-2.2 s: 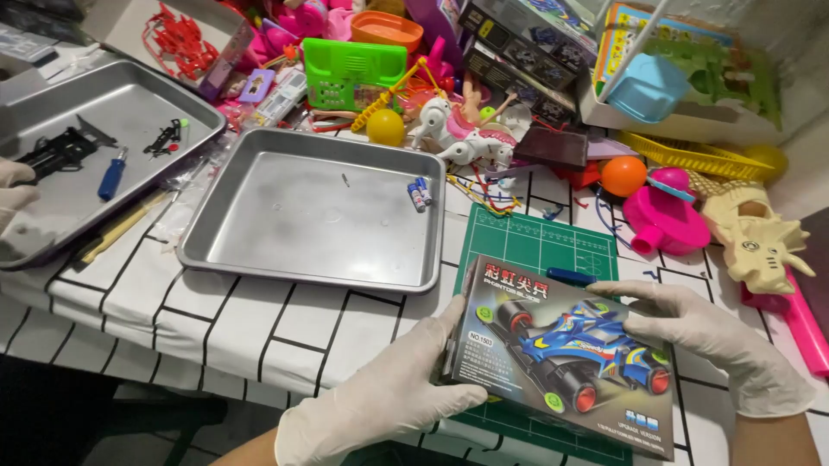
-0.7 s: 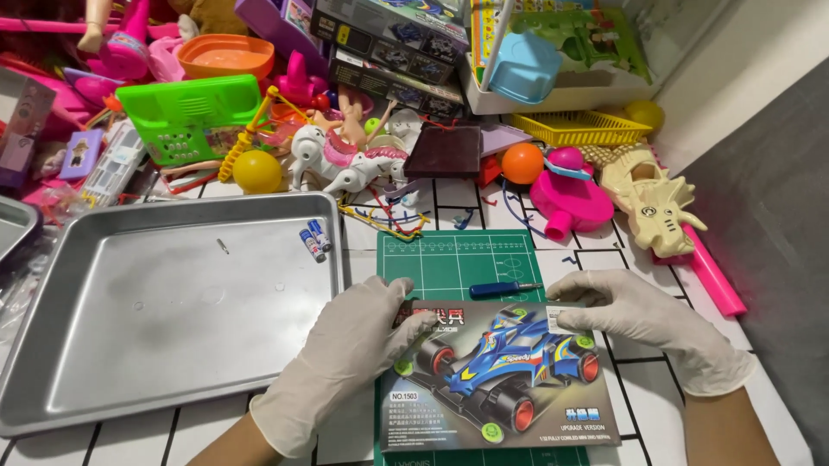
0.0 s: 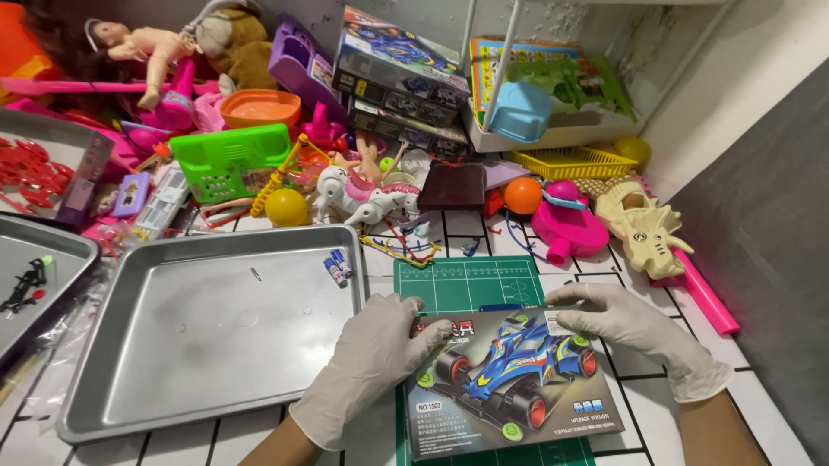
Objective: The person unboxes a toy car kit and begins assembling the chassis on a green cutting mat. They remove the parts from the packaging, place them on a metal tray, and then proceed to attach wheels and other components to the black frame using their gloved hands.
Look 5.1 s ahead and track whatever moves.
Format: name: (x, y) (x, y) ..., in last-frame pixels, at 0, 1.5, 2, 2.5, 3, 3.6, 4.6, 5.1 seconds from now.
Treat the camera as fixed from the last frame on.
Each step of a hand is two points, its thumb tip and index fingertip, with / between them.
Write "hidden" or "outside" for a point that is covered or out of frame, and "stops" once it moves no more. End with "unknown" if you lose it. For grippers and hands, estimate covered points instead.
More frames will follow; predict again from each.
printed toy car box lid: (512, 378) (506, 374) (509, 375) (507, 375) (504, 377) (494, 368) (479, 349) (488, 327)
left hand: (448, 325)/(420, 308) (455, 316)/(407, 325) (455, 307)/(414, 321) (452, 309)/(409, 320) (445, 304)/(401, 327) (440, 320)/(404, 335) (422, 296)/(421, 279) (413, 277)/(423, 241)
right hand: (558, 318)/(544, 307) (555, 312)/(545, 301) (556, 310)/(546, 295) (552, 308)/(546, 295) (550, 309)/(540, 300) (547, 406)/(518, 300) (538, 431)/(490, 317) (554, 398)/(508, 293)

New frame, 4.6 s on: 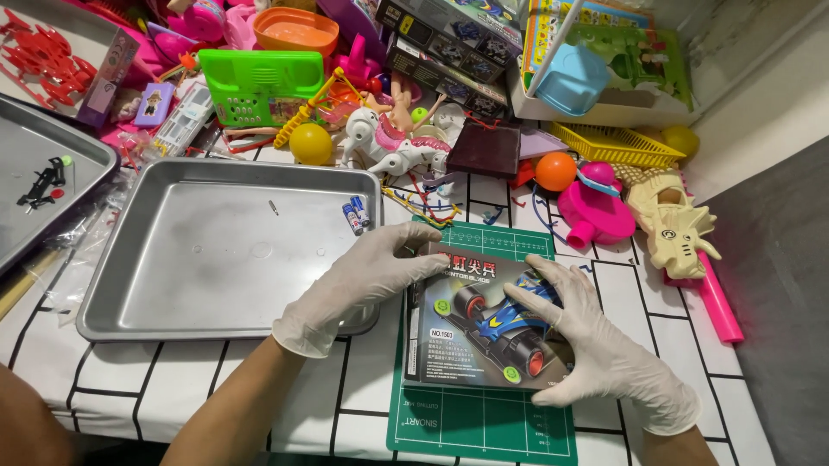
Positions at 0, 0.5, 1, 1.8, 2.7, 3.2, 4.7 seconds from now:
printed toy car box lid: (492, 320) (472, 341) (395, 352) (703, 457) outside stops
plain cardboard box bottom: hidden (452, 356) (457, 344) (475, 333) (462, 328) (462, 328) (439, 252)
black car chassis: hidden hidden hidden (477, 345) (477, 345) (478, 341) (255, 290)
blue car body shell: hidden (423, 319) (423, 319) (423, 319) (462, 305) (442, 335) (202, 269)
left hand: (446, 260)/(444, 242) (442, 240)/(454, 204) (433, 223)/(436, 191) (436, 287)/(453, 255) (442, 327)/(455, 321) (450, 317)/(475, 317) (308, 181)/(327, 171)
right hand: (531, 403)/(507, 290) (556, 378)/(531, 270) (532, 344)/(541, 289) (786, 432)/(783, 391) (514, 362)/(502, 324) (498, 352)/(481, 308) (557, 229)/(553, 184)

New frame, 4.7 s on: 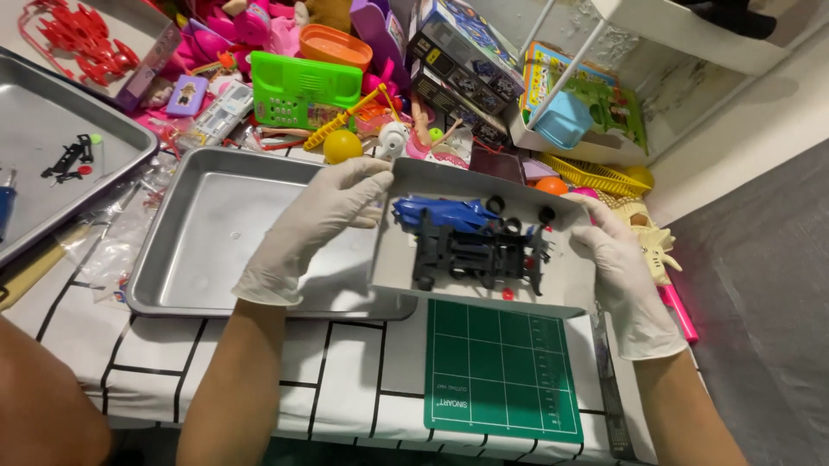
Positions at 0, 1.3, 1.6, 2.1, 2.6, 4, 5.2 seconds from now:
plain cardboard box bottom: (482, 243) (279, 194) (306, 181) (464, 194) (656, 311) hidden (663, 350)
sticker sheet: hidden (289, 230) (289, 230) (289, 230) (289, 230) hidden (369, 201)
left hand: (394, 170)/(393, 166) (150, 171)/(164, 137) (172, 152)/(190, 113) (391, 129)/(400, 89) (578, 273)/(591, 237) (340, 208)/(347, 181) (296, 205)/(282, 171)
right hand: (576, 231)/(572, 194) (386, 259)/(395, 216) (409, 250)/(430, 206) (565, 217)/(573, 175) (755, 360)/(755, 331) unknown

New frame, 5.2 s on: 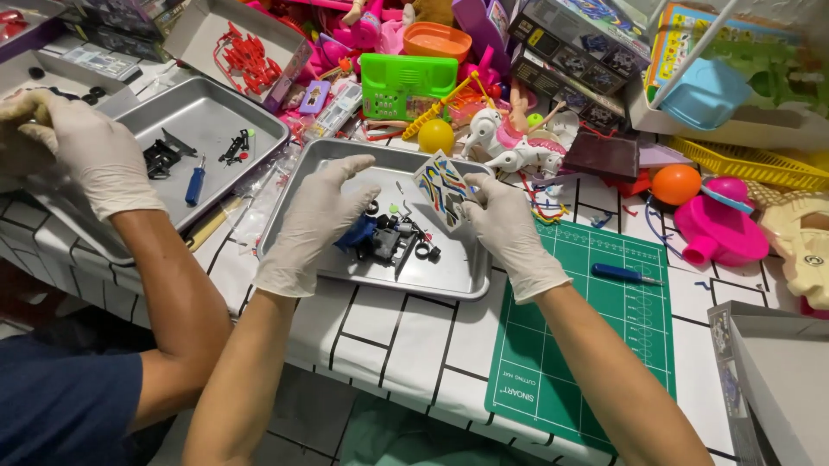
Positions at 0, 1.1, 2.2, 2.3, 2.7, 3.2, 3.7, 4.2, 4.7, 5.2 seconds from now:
black car chassis: (391, 242) (391, 242) (387, 241) (385, 241) (366, 200) (349, 183) (410, 192) (565, 307) (564, 315) (571, 317)
blue car body shell: (356, 232) (382, 203) (444, 206) (440, 206) (434, 203) (442, 206) stops
small black wheel: hidden hidden (458, 231) (458, 231) (453, 235) (447, 239) (473, 228) (628, 226) (636, 243) (645, 246)
left hand: (380, 191)/(371, 161) (373, 227)/(380, 187) (355, 252)/(372, 224) (352, 251)/(368, 222) (356, 211)/(373, 179) (335, 186)/(344, 169) (424, 222)/(415, 183) (562, 332)/(560, 284) (550, 334)/(554, 301) (588, 320)/(557, 285)
right hand: (465, 205)/(464, 177) (445, 255)/(439, 232) (464, 207)/(459, 188) (462, 209)/(459, 192) (451, 217)/(452, 193) (442, 250)/(436, 233) (480, 242)/(461, 224) (626, 232)/(629, 209) (628, 250)/(632, 229) (642, 250)/(641, 230)

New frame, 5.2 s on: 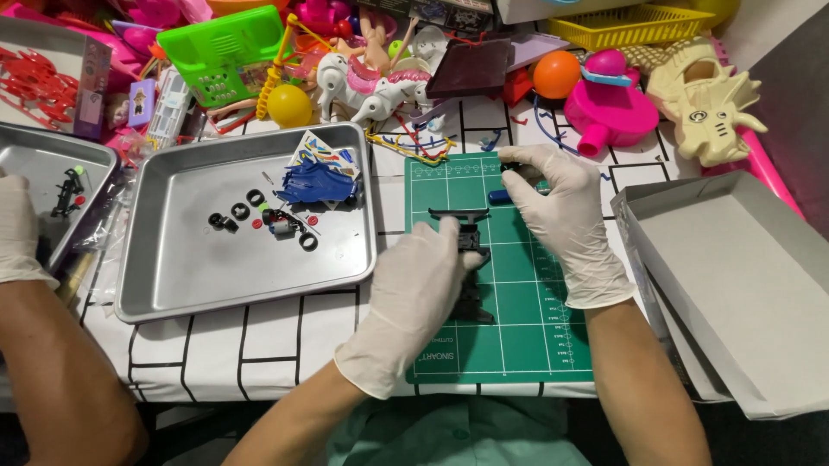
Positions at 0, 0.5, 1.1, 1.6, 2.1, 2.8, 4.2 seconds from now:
black car chassis: (464, 265) (464, 275) (478, 283) (479, 297) (474, 284) (468, 285) (468, 281)
small black wheel: (510, 167) (524, 161) (528, 156) (508, 169) (486, 221) (470, 235) (465, 219)
left hand: (479, 263)/(442, 236) (495, 248)/(457, 239) (467, 289)/(508, 268) (443, 282)/(476, 248) (444, 238)/(444, 230) (449, 242)/(443, 243) (255, 239)/(264, 200)
right hand: (510, 172)/(499, 152) (521, 164)/(512, 148) (523, 162)/(516, 145) (507, 171)/(495, 155) (472, 231)/(464, 215) (463, 247)/(447, 232) (460, 236)/(448, 212)

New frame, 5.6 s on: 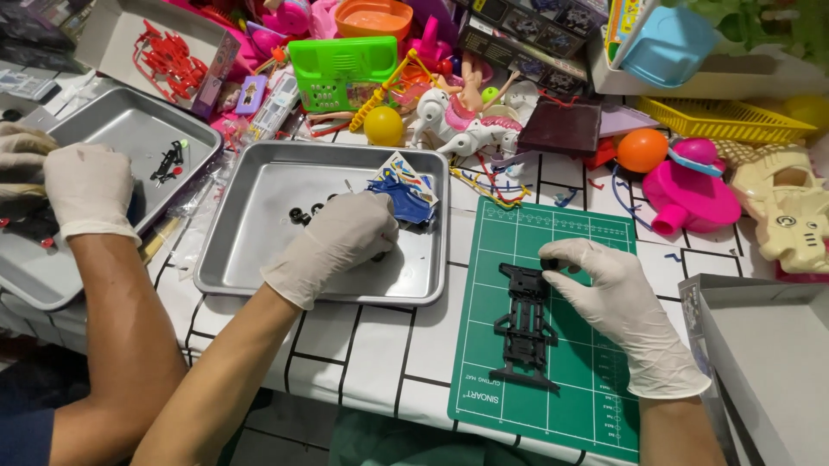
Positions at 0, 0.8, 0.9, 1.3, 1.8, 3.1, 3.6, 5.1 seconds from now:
small black wheel: (551, 263) (557, 260) (554, 259) (573, 255) (582, 249) (572, 249) (571, 247) (563, 250)
thin metal axle: hidden hidden (453, 215) (543, 213) (539, 228) (546, 234) stops
left hand: (395, 245)/(388, 232) (415, 226)/(419, 226) (444, 219)/(448, 216) (547, 217)/(547, 191) (534, 220)/(524, 215) (536, 229)/(525, 221) stops
right hand: (547, 274)/(540, 257) (552, 270)/(548, 248) (550, 271)/(547, 248) (557, 269)/(565, 235) (568, 262)/(577, 234) (562, 259)/(568, 234) (561, 260)/(568, 233) (553, 258)/(563, 236)

